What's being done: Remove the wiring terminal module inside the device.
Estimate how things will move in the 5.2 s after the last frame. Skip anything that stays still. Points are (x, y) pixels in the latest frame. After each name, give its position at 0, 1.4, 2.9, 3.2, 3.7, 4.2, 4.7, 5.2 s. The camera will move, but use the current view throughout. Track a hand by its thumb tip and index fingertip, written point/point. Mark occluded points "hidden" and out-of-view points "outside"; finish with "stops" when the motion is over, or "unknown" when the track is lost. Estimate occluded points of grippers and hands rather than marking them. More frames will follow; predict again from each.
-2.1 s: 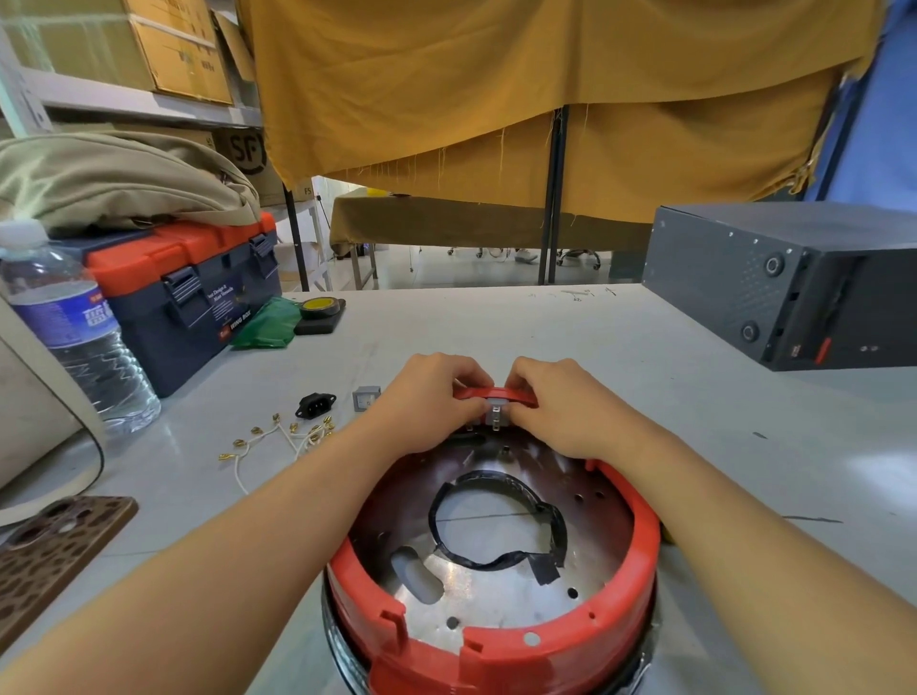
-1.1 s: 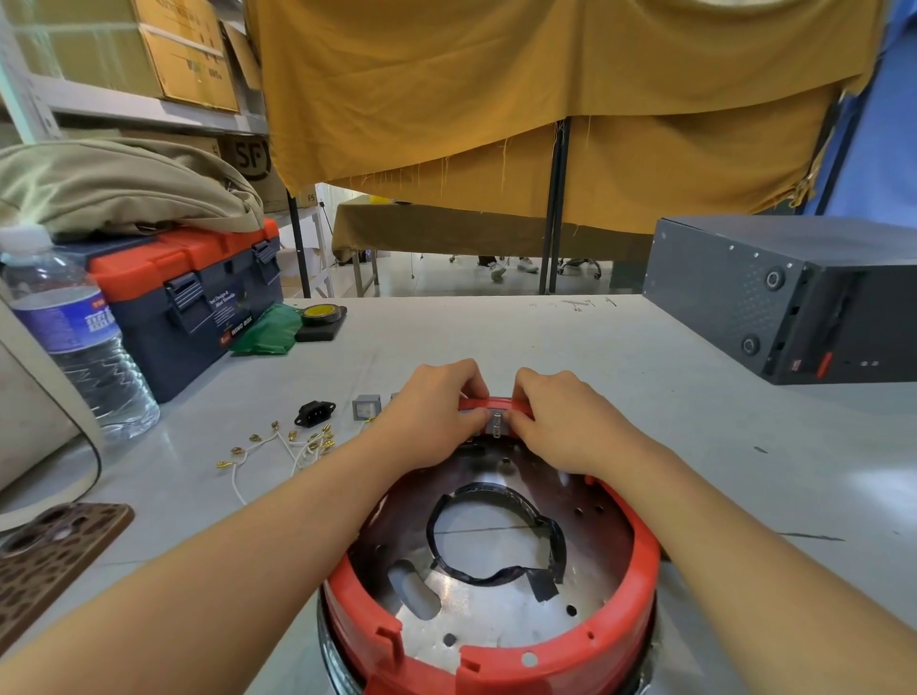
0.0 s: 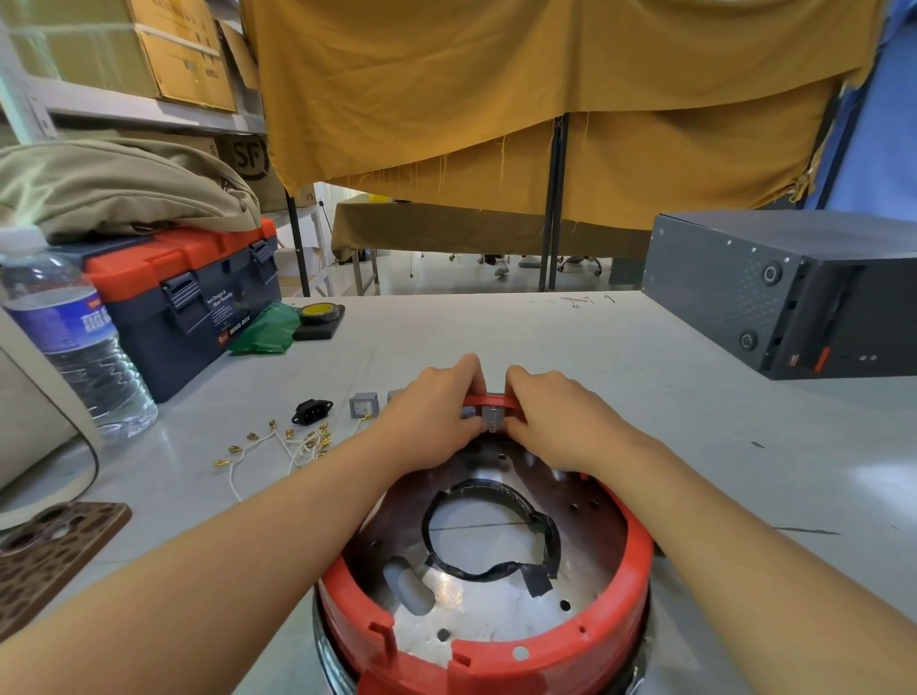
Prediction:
gray square terminal module: (493, 417) (492, 417) (494, 401) (488, 383) (474, 376) (370, 359) (369, 378) (368, 386)
left hand: (490, 415)/(479, 392) (487, 413)/(478, 392) (490, 414)/(481, 392) (489, 386)/(487, 360) (469, 367)/(464, 356) (356, 357)/(366, 342) (346, 369)/(362, 363) (335, 379)/(361, 369)
right hand: (503, 412)/(516, 400) (502, 414)/(509, 398) (506, 407)/(511, 401) (497, 409)/(500, 391) (480, 390)/(466, 354) (481, 391)/(478, 409) stops

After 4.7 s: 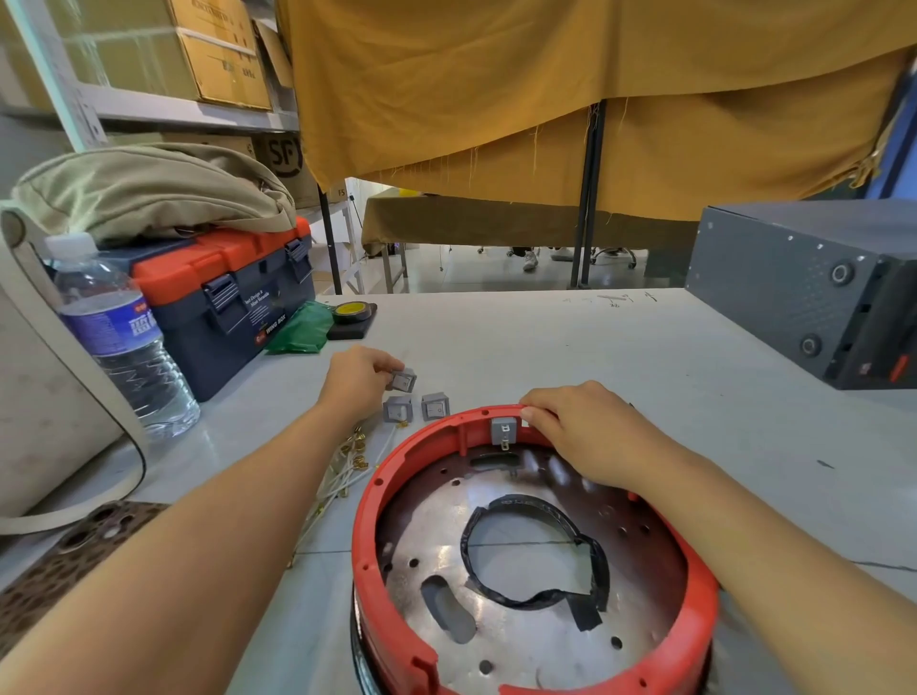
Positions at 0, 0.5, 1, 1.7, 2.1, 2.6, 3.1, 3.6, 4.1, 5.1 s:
gray square terminal module: (503, 431) (503, 431) (503, 431) (526, 431) stops
left hand: (381, 373)/(396, 366) (369, 382)/(395, 372) (486, 389)/(486, 391) (513, 414)/(524, 404) (524, 415)/(527, 402) (520, 413)/(521, 404) (522, 411)/(511, 403) (518, 409)/(512, 399) (519, 414)/(512, 399) (520, 425)/(513, 401)
right hand: (521, 401)/(515, 417) (521, 400)/(517, 418) (525, 399)/(529, 419) (537, 388)/(543, 391) (535, 418)/(532, 403) (529, 410)/(533, 400) (533, 411)/(544, 404) (531, 405)/(545, 404) (534, 409)/(546, 403) (528, 433)/(547, 421)

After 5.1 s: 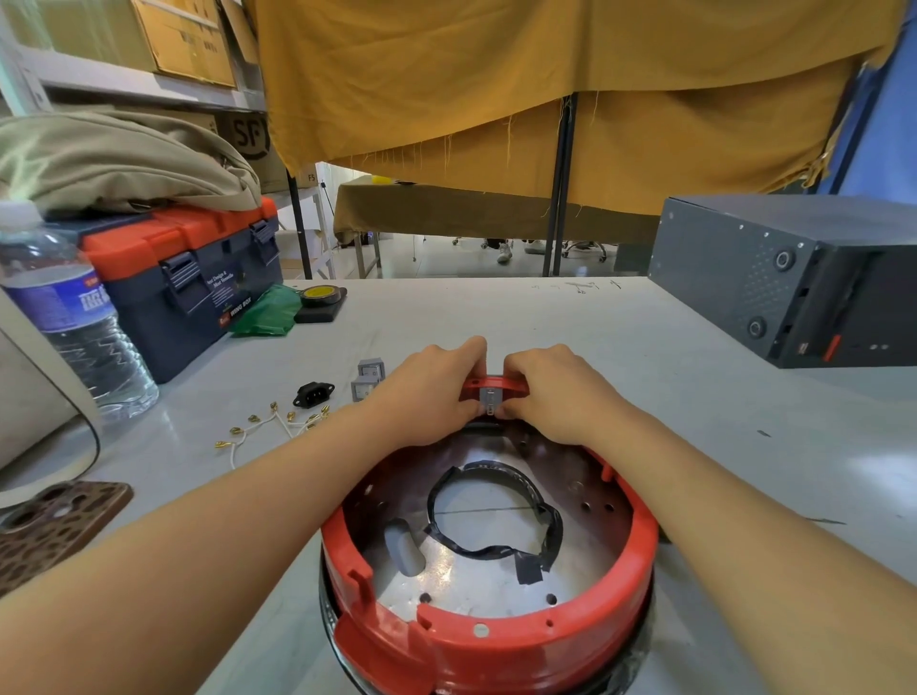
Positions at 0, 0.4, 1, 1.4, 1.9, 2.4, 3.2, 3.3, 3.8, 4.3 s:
gray square terminal module: (490, 400) (491, 399) (491, 399) (493, 380) (478, 362) (404, 315) (403, 360) (401, 365) hidden hidden
left hand: (484, 399)/(478, 374) (485, 399)/(479, 374) (485, 396)/(477, 374) (481, 388)/(477, 370) (474, 352)/(478, 352) (407, 320)/(413, 296) (395, 352)/(399, 353) (394, 359)/(396, 359) (426, 352)/(420, 364) (424, 388)/(430, 377)
right hand: (493, 406)/(510, 394) (492, 403)/(508, 392) (500, 399)/(507, 391) (503, 390)/(512, 390) (483, 399)/(482, 373) (478, 372)/(495, 400) (476, 372)/(493, 398) (476, 371)/(493, 398) (476, 371)/(497, 397) (492, 364)/(497, 369)

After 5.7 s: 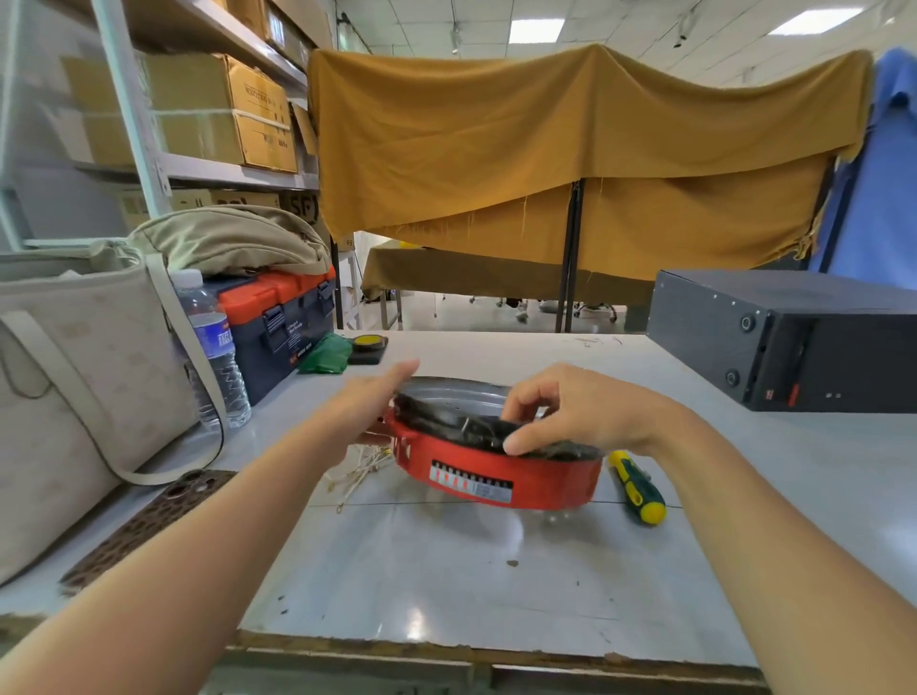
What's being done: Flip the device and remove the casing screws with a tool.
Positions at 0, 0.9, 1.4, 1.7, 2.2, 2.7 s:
round red device casing with metal plate: (490, 444) (507, 489) stops
left hand: (416, 363)/(412, 396) (425, 408)/(436, 401) (435, 396)/(456, 395) (431, 397)/(451, 392) stops
right hand: (495, 441)/(498, 441) (597, 401)/(574, 392) (625, 451)/(612, 442) (630, 455)/(617, 449) (638, 450)/(643, 458) (633, 395)/(629, 395)

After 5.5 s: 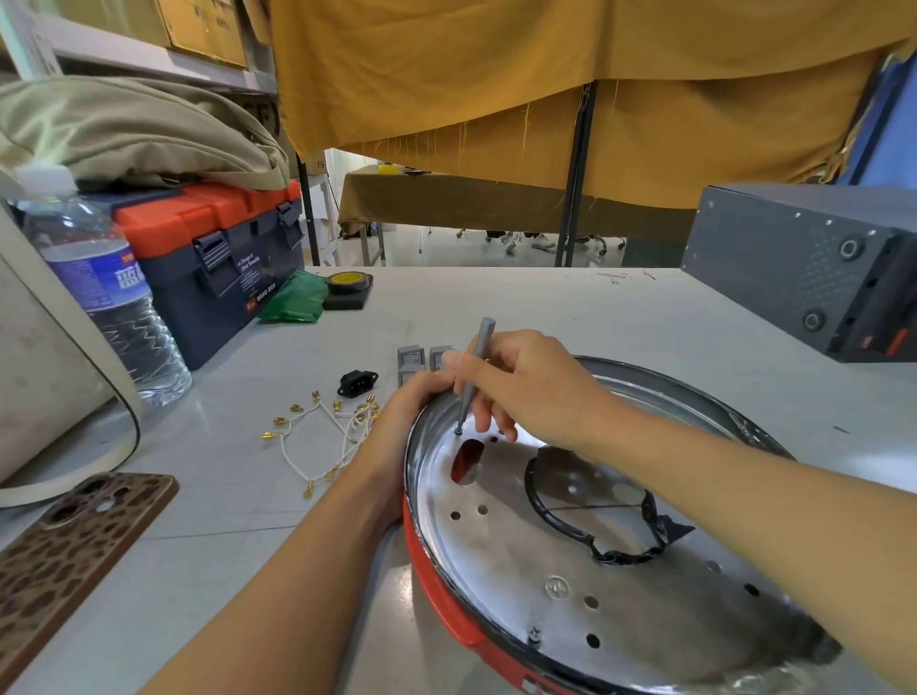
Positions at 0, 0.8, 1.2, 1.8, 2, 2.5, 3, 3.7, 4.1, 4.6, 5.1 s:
left hand: (451, 382)/(467, 392) (454, 381)/(482, 417) (451, 391)/(455, 395) (452, 375)/(499, 388) (455, 372)/(496, 397) (455, 391)/(481, 422) (448, 372)/(497, 394) (463, 379)/(485, 387) (467, 380)/(490, 397) (460, 375)/(487, 395) (449, 381)/(469, 394)
right hand: (443, 352)/(454, 384) (442, 362)/(450, 399) (453, 364)/(452, 390) (446, 341)/(491, 400) (449, 344)/(470, 401) (461, 362)/(461, 402) (451, 338)/(454, 392) (471, 363)/(468, 395) (452, 350)/(459, 384) (455, 363)/(472, 387) (442, 343)/(450, 389)

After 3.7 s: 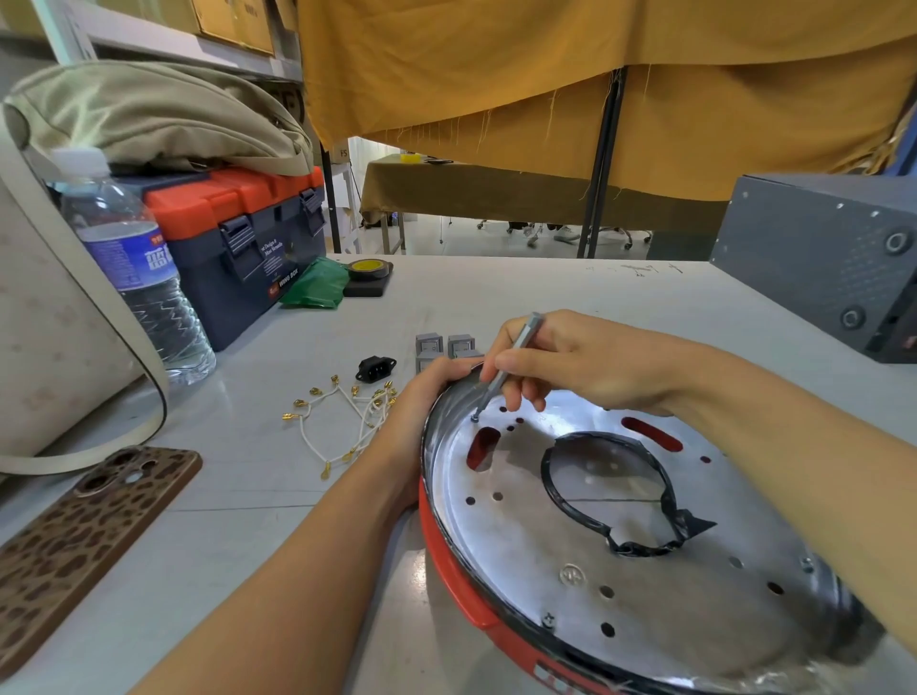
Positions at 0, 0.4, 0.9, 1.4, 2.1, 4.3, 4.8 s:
slim gray screwdriver: (506, 365) (496, 363) (501, 361) (488, 362) (496, 359) stops
right hand: (489, 350)/(486, 382) (470, 337)/(477, 372) (474, 350)/(490, 374) (461, 330)/(468, 376) (467, 344)/(472, 375) (477, 339)/(476, 362) (473, 333)/(472, 370)

